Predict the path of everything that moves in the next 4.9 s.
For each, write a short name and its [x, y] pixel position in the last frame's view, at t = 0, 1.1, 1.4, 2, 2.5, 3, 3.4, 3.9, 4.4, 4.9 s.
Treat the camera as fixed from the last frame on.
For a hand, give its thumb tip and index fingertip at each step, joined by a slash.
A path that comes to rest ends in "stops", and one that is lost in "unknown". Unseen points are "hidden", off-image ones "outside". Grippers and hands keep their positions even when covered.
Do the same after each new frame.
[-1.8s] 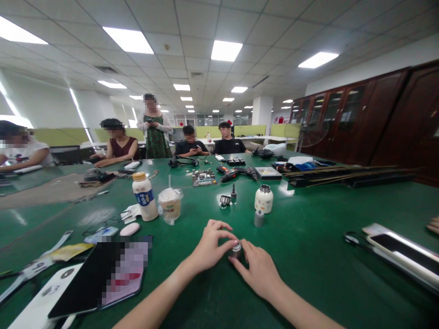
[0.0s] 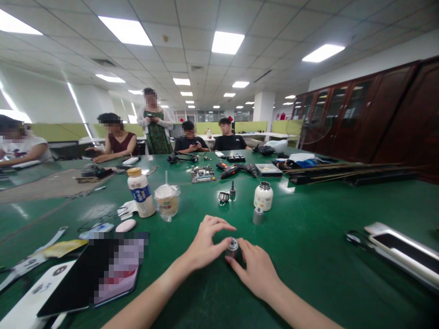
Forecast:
small silver metal cylinder with holed top: [232, 249] [232, 248] [232, 249] [232, 247] [232, 248] [232, 248] [244, 256] [239, 256] [232, 253] [233, 252]
left hand: [233, 239]/[237, 233] [231, 237]/[232, 234] [233, 240]/[236, 237] [228, 224]/[232, 222] [228, 230]/[226, 224] [222, 244]/[230, 228] [235, 245]/[245, 230] [235, 240]/[240, 240] [234, 246]/[237, 242] [233, 246]/[237, 234]
right hand: [231, 256]/[234, 251] [230, 256]/[234, 250] [231, 256]/[234, 249] [231, 256]/[235, 251] [231, 256]/[234, 250] [231, 256]/[233, 249] [243, 258]/[246, 255] [239, 262]/[240, 255] [232, 259]/[233, 257] [231, 259]/[232, 257]

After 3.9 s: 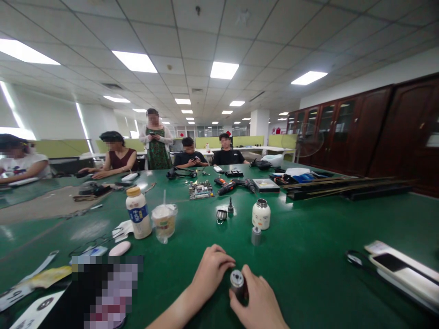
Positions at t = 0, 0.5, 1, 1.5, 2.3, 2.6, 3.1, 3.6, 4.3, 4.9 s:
small silver metal cylinder with holed top: [237, 282] [229, 279] stops
left hand: [232, 264]/[237, 263] [231, 271]/[234, 266] [230, 272]/[234, 257] [231, 271]/[233, 253] [223, 260]/[219, 247] [232, 272]/[230, 255] [233, 271]/[232, 271] [218, 268]/[216, 259] [231, 270]/[235, 265] [221, 259]/[222, 257]
right hand: [237, 289]/[238, 281] [230, 286]/[231, 284] stops

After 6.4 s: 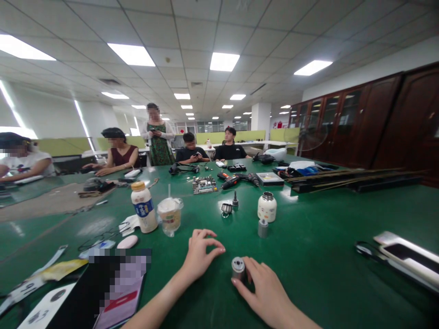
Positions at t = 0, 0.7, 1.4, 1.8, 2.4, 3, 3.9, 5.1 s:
left hand: [225, 249]/[225, 249] [242, 260]/[243, 258] [241, 262]/[241, 262] [234, 246]/[235, 248] [229, 249]/[228, 249] [239, 261]/[245, 251] [233, 246]/[234, 247] [232, 252]/[232, 249]

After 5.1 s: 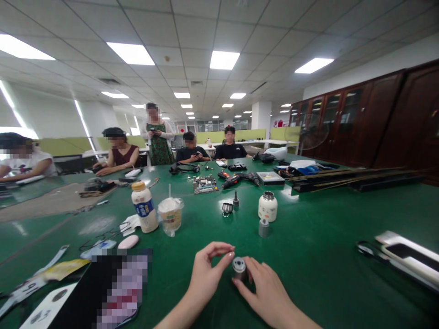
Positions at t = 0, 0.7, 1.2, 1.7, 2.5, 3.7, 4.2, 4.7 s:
left hand: [233, 252]/[233, 249] [240, 262]/[241, 253] [239, 259]/[239, 247] [225, 256]/[225, 247] [236, 264]/[243, 248] [225, 257]/[222, 240] [241, 259]/[239, 245] [239, 260]/[240, 245]

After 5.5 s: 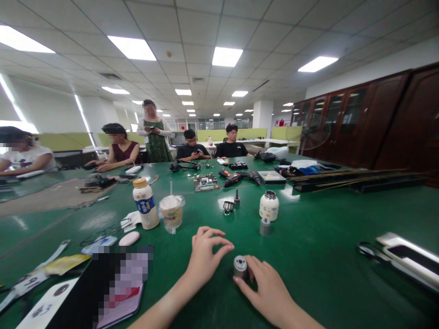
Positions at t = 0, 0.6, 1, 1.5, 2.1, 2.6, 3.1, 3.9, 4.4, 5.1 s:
left hand: [233, 248]/[234, 249] [235, 252]/[235, 251] [244, 259]/[245, 257] [242, 261]/[241, 259] [230, 255]/[229, 255] [233, 249]/[233, 249] [237, 259]/[242, 257] [241, 261]/[248, 246] [240, 258]/[240, 235] [227, 251]/[224, 234]

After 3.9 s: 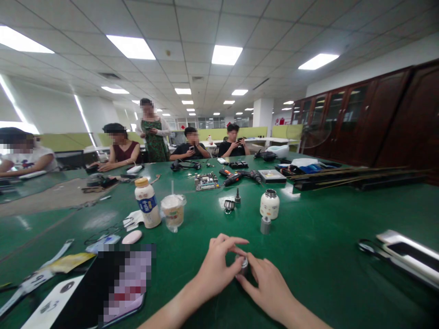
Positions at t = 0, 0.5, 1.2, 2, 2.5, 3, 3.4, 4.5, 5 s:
left hand: [242, 258]/[249, 243] [241, 255]/[242, 233] [228, 249]/[225, 232] [240, 260]/[244, 238] [230, 244]/[228, 227] [236, 251]/[232, 231] [238, 260]/[244, 236] [237, 249]/[231, 233] [239, 259]/[243, 236]

